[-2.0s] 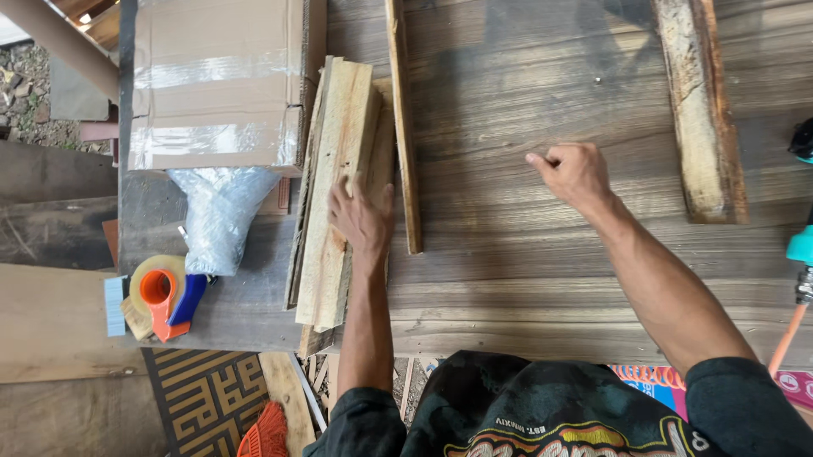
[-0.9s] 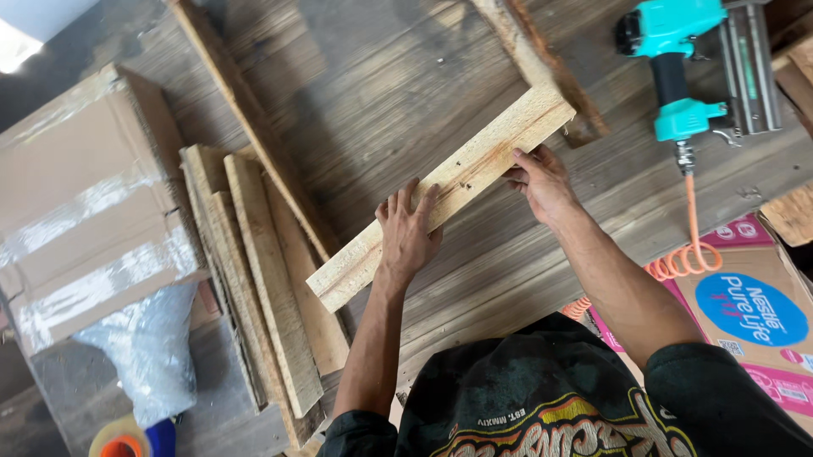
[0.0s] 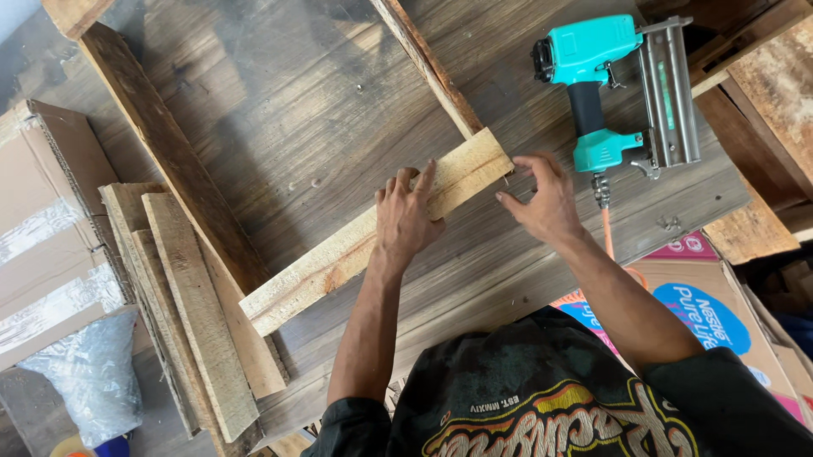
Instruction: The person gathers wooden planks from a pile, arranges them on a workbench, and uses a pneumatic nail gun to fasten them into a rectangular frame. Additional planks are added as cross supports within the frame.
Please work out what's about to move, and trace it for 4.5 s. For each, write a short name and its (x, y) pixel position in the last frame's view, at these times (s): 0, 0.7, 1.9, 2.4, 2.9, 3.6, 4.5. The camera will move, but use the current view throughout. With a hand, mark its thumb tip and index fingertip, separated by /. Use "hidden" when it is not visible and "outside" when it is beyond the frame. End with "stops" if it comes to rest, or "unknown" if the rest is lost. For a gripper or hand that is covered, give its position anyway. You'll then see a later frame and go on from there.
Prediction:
left hand: (436, 225)/(430, 164) (490, 195)/(472, 135) (505, 191)/(482, 143) (502, 193)/(479, 142) (500, 190)/(476, 142) (509, 186)/(478, 128) (616, 130)/(584, 69)
right hand: (502, 194)/(517, 161) (516, 174)/(502, 166) (515, 177)/(509, 174) (515, 175)/(509, 174) (516, 173)/(506, 171) (524, 182)/(522, 157) (595, 137)/(627, 96)

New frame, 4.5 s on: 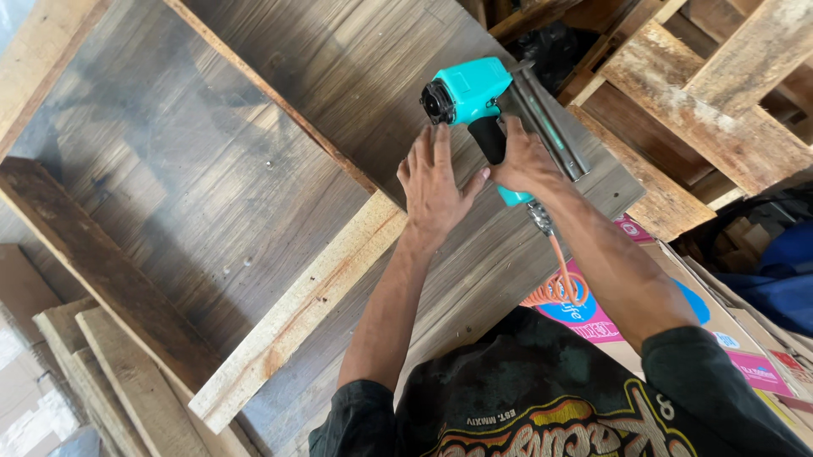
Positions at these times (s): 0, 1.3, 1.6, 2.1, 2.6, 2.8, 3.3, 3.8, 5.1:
teal pneumatic nail gun: (493, 124) (454, 181) (416, 157) (403, 152) (400, 153) (410, 151) (413, 157) (438, 153) (431, 175)
left hand: (487, 170)/(443, 123) (409, 259)/(341, 209) (403, 246)/(346, 214) (403, 246)/(347, 214) (402, 247)/(347, 214) stops
right hand: (485, 170)/(505, 126) (486, 212)/(504, 180) (455, 186)/(463, 145) (448, 156)/(453, 136) (444, 152)/(449, 139) (457, 162)/(455, 139) (460, 145)/(457, 143) (486, 158)/(490, 135) (484, 177)/(485, 162)

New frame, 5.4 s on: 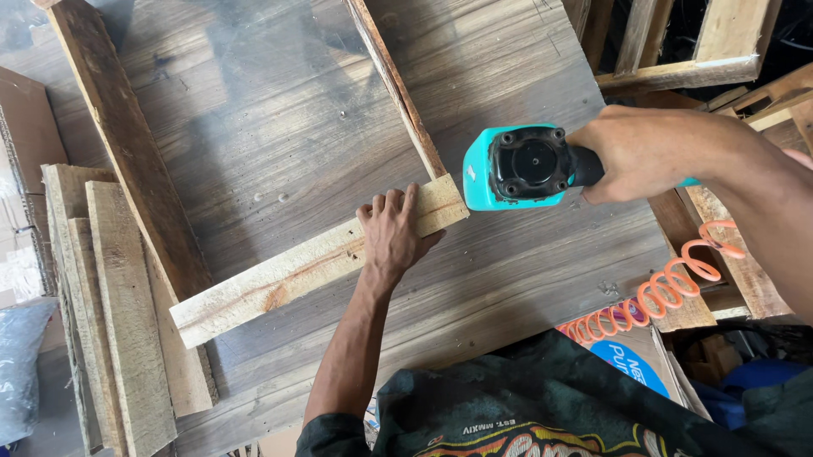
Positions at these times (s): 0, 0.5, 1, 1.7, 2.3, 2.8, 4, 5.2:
teal pneumatic nail gun: (556, 165) (525, 155) (528, 160) (547, 164) (536, 168) (543, 168) (552, 162) (544, 171)
left hand: (446, 236)/(414, 188) (447, 232)/(411, 188) (446, 233)/(411, 187) (448, 232)/(413, 186) (447, 231)/(413, 184) (451, 232)/(412, 185) (451, 222)/(416, 167) (426, 228)/(412, 172)
right hand: (590, 195)/(606, 178) (555, 183)/(569, 162) (569, 176)/(576, 168) (584, 188)/(600, 177) (577, 186)/(585, 182) (555, 209)/(557, 174) (516, 194)/(529, 151) (427, 222)/(423, 180)

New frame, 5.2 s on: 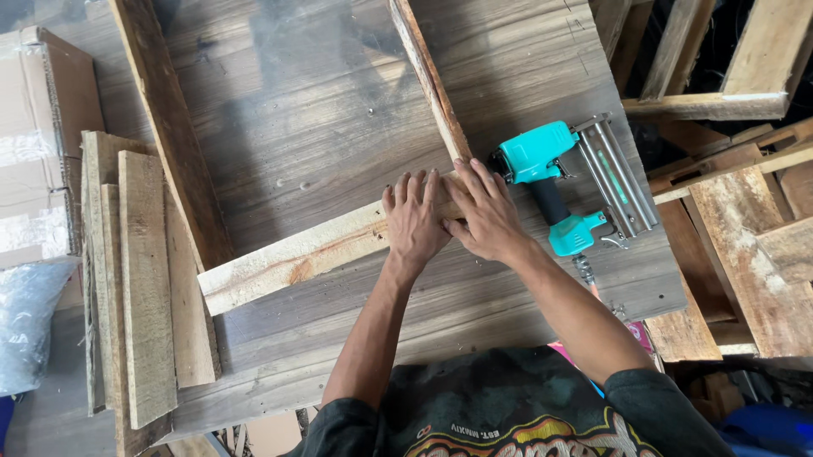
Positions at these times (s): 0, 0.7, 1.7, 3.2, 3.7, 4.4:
left hand: (442, 229)/(434, 173) (261, 301)/(199, 299) (237, 312)/(226, 297) (220, 294)/(198, 280) (301, 256)/(294, 239) (523, 215)/(525, 184)
right hand: (444, 223)/(445, 181) (332, 282)/(329, 227) (293, 290)/(270, 256) (275, 301)/(261, 262) (338, 246)/(346, 214) (540, 214)/(565, 169)

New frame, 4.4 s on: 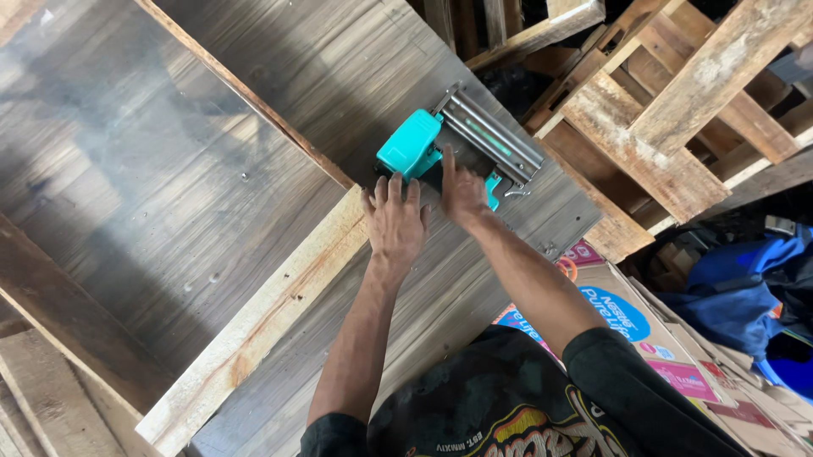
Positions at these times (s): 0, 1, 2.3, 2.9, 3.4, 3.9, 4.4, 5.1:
pale wooden plank with reddish streak: (264, 322) (264, 322) (295, 290) (290, 299) (296, 292) (291, 295) (292, 301) (289, 311)
teal pneumatic nail gun: (451, 155) (383, 253) (60, 437) (69, 443) (76, 450) outside outside outside
left hand: (427, 211)/(414, 183) (239, 331)/(192, 328) (187, 428)/(187, 423) (173, 440)/(141, 453) (184, 430)/(136, 455) (186, 430)/outside (198, 426)/outside (192, 431)/outside
right hand: (447, 197)/(448, 149) (417, 287)/(415, 252) (108, 447)/(109, 411) (115, 455)/(129, 409) (115, 456)/(126, 416) (110, 450)/(103, 433) outside outside/(148, 448)

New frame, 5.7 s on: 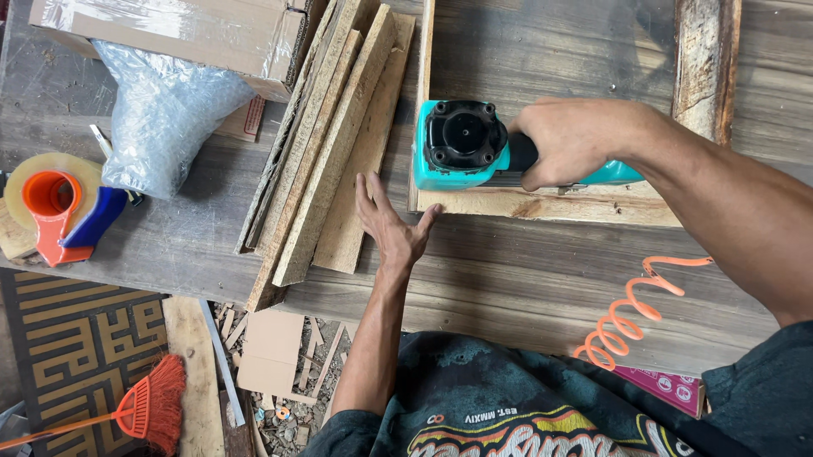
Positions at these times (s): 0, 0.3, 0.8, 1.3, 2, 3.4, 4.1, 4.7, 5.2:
teal pneumatic nail gun: (493, 146) (479, 158) (471, 169) (500, 117) (483, 132) (707, 200) (803, 303) (754, 312) (787, 316)
left hand: (440, 206)/(370, 168) (440, 206)/(364, 165) (434, 208)/(368, 164) (443, 206)/(388, 157) (443, 208)/(387, 149) (565, 192)/(558, 145) (755, 289)/(764, 236) (679, 300)/(713, 268) (624, 199)/(626, 158)
right hand: (530, 186)/(534, 168) (516, 194)/(517, 176) (511, 199)/(510, 183) (527, 168)/(541, 146) (518, 175)/(524, 152) (659, 237)/(672, 198) (743, 315)/(769, 298) (680, 320)/(702, 303) (610, 259)/(629, 220)

